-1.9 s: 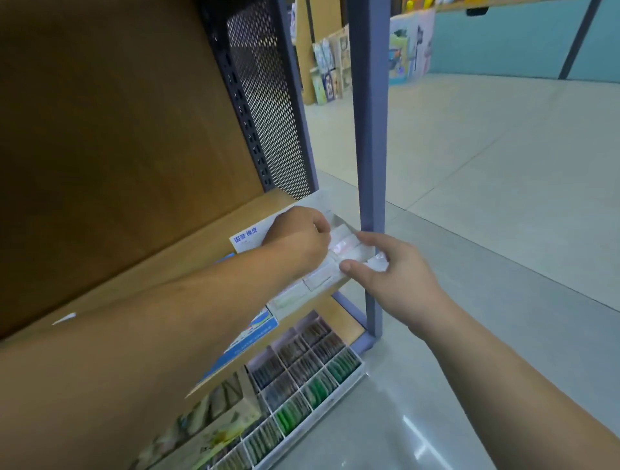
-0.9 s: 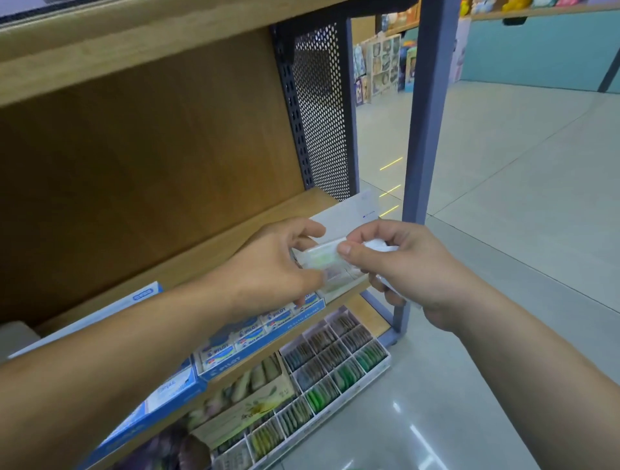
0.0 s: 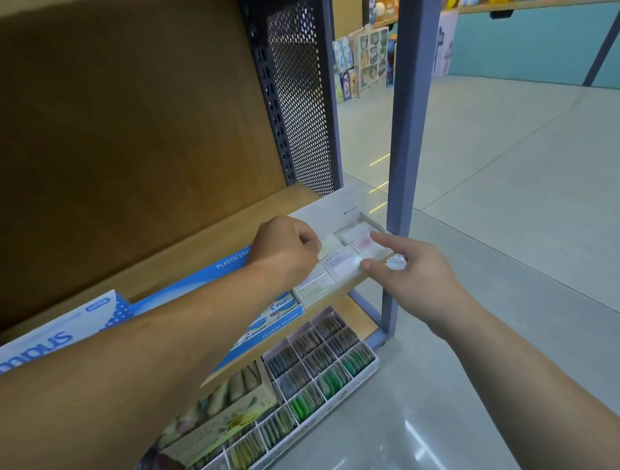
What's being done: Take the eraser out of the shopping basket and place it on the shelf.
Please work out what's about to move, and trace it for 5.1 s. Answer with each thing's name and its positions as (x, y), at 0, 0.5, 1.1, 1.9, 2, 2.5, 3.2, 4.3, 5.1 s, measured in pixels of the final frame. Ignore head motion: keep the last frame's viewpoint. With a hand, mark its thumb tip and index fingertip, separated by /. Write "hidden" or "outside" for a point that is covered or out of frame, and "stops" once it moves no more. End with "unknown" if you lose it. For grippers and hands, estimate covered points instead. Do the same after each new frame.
small Pilot eraser: hidden hidden (126, 343) (275, 286) (280, 287) hidden hidden hidden hidden
white wrapped eraser: hidden hidden hidden hidden hidden (246, 312) (198, 336) (301, 256) hidden
blue and white Campus eraser: hidden hidden hidden hidden hidden hidden (246, 307) hidden (318, 291)
long white eraser: hidden hidden (277, 353) (290, 349) (292, 349) (299, 347) (281, 359) (377, 295) (354, 318)
left hand: (316, 240)/(317, 247) (323, 228)/(323, 238) (124, 385)/(139, 334) (266, 285)/(272, 278) (267, 285)/(279, 279) (233, 347)/(241, 309) (189, 343)/(192, 348) (294, 253)/(292, 245) (315, 287)/(311, 292)
right hand: (364, 256)/(372, 229) (354, 247)/(358, 243) (194, 311)/(212, 320) (284, 313)/(288, 283) (282, 310)/(288, 283) (259, 320)/(229, 296) (204, 327)/(221, 301) (353, 255)/(343, 235) (318, 284)/(306, 257)

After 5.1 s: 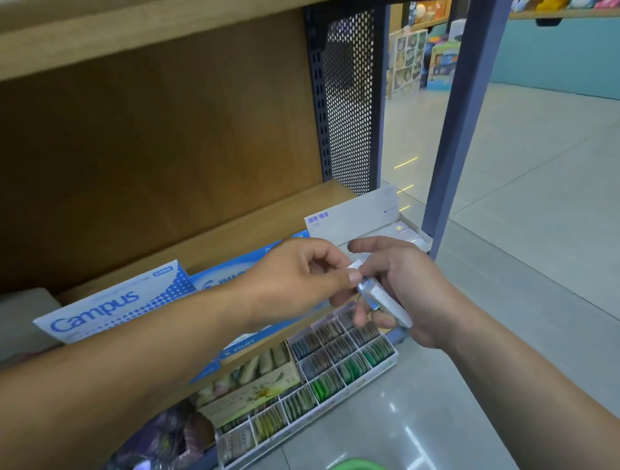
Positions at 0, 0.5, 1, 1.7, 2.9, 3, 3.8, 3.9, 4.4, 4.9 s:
blue and white Campus eraser: (360, 278) (196, 303) (97, 362) (107, 380) hidden hidden hidden hidden hidden hidden
blue and white Campus eraser: hidden hidden (132, 372) (132, 372) (148, 362) (145, 361) (144, 368) (147, 367) hidden hidden
long white eraser: (391, 305) (281, 349) (183, 336) hidden (210, 334) (210, 332) (207, 332) (205, 332) (173, 320) (165, 332)
left hand: (359, 274)/(355, 278) (180, 299)/(170, 300) (74, 363)/(68, 361) (89, 369)/(98, 361) (150, 370)/(162, 332) (148, 365)/(155, 344) (138, 362)/(132, 370) (134, 364)/(139, 367) (149, 353)/(162, 311) (140, 329)/(146, 321)
right hand: (361, 272)/(348, 247) (271, 337)/(240, 318) (179, 353)/(145, 321) (142, 405)/(139, 354) (183, 385)/(176, 324) (185, 383)/(176, 323) (176, 378)/(174, 333) (171, 381)/(174, 331) (159, 365)/(166, 284) (174, 321)/(175, 297)

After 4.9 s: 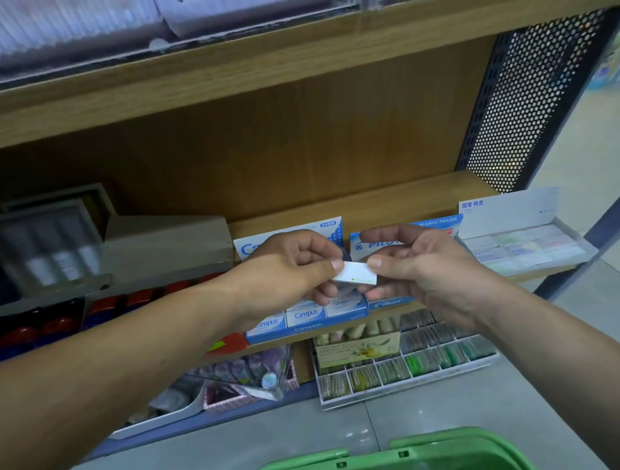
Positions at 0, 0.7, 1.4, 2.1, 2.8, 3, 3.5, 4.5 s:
long white eraser: (355, 273) (466, 240) (512, 251) (581, 252) hidden hidden hidden hidden
left hand: (338, 265)/(338, 261) (451, 239)/(449, 235) (500, 245)/(498, 247) (571, 249)/(566, 246) (477, 425)/(487, 419) outside outside outside
right hand: (367, 266)/(361, 247) (548, 244)/(543, 234) (540, 278)/(541, 265) (580, 268)/(587, 264) (506, 461)/(510, 437) outside outside outside

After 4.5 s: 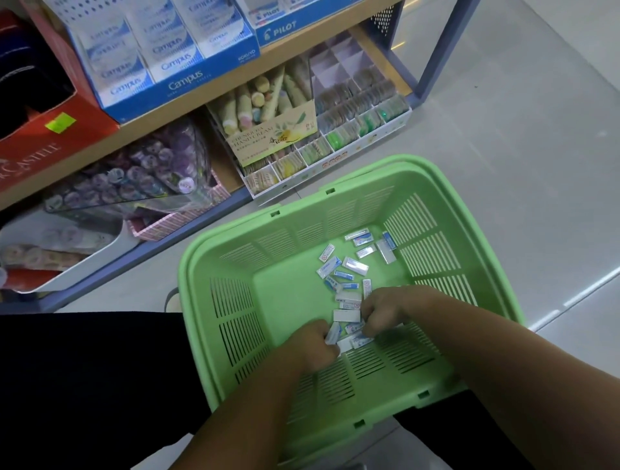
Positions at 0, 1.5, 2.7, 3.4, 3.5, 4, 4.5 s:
blue and white Campus eraser: hidden (336, 294) outside outside outside (130, 12) (127, 5)
white wrapped eraser: hidden hidden hidden hidden hidden outside (251, 17)
white wrapped eraser: hidden (398, 242) (328, 13) (281, 24) (268, 30) hidden hidden
left hand: (336, 346)/(328, 345) (353, 266)/(346, 287) outside outside outside (110, 17)/outside (97, 4)/outside
right hand: (363, 337)/(370, 330) (340, 217)/(368, 252) outside outside outside outside (207, 24)/outside

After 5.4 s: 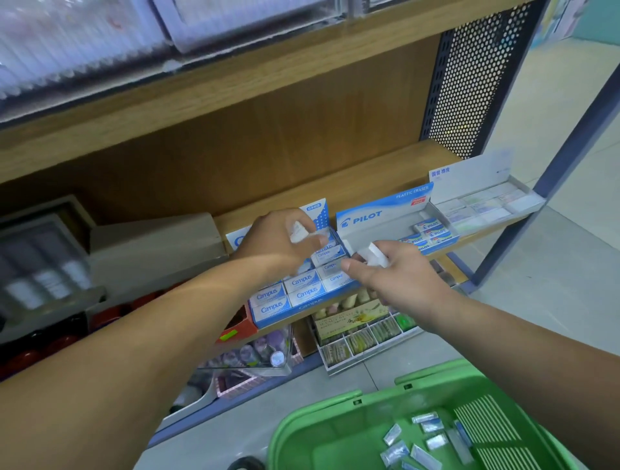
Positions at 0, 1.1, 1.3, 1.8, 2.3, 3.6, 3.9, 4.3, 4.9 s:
white wrapped eraser: (374, 255) (359, 259) (385, 247) (464, 199) hidden hidden hidden hidden hidden
white wrapped eraser: hidden (402, 278) (473, 256) (544, 202) (539, 206) (551, 213) (559, 202) (529, 208) (505, 194)
white wrapped eraser: hidden hidden hidden hidden hidden (547, 203) (554, 192) (532, 184) (533, 196)
small Pilot eraser: (299, 232) (331, 244) (355, 236) (449, 177) (461, 181) (475, 177) (487, 166) (484, 176) (482, 179)
left hand: (331, 235)/(318, 233) (350, 247)/(354, 253) (375, 235)/(377, 244) (460, 184)/(458, 190) (464, 182)/(454, 189) (485, 185)/(486, 174) (508, 173)/(503, 165) (504, 177)/(504, 186) (521, 187)/(510, 189)
right hand: (345, 261)/(357, 270) (363, 239)/(377, 260) (427, 220)/(440, 234) (522, 201)/(519, 194) (521, 196)/(520, 186) (529, 197)/(527, 196) (534, 186)/(532, 186) (538, 166)/(508, 182) (501, 175)/(492, 174)

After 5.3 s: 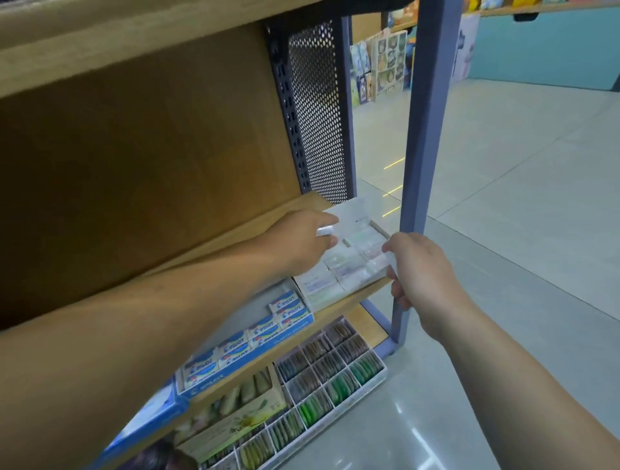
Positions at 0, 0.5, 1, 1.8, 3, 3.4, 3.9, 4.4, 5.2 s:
white wrapped eraser: (391, 262) (396, 273) (374, 259) hidden hidden hidden hidden hidden hidden
white wrapped eraser: hidden hidden (384, 240) (385, 240) (353, 254) (342, 273) (354, 277) hidden hidden
small Pilot eraser: (325, 231) (328, 233) (322, 230) hidden (317, 243) (322, 250) (329, 259) (244, 296) (258, 313)
left hand: (337, 238)/(339, 220) (323, 236)/(321, 243) (329, 231)/(339, 233) (307, 254)/(306, 239) (343, 251)/(347, 231) (348, 255)/(347, 250) (360, 263)/(350, 267) (262, 321)/(265, 277) (246, 313)/(253, 307)
right hand: (393, 243)/(391, 252) (386, 249)/(376, 254) (375, 250)/(358, 248) (373, 248)/(369, 248) (363, 263)/(367, 241) (388, 255)/(399, 252) (386, 258)/(406, 255) (352, 273)/(359, 251) (276, 314)/(292, 290)

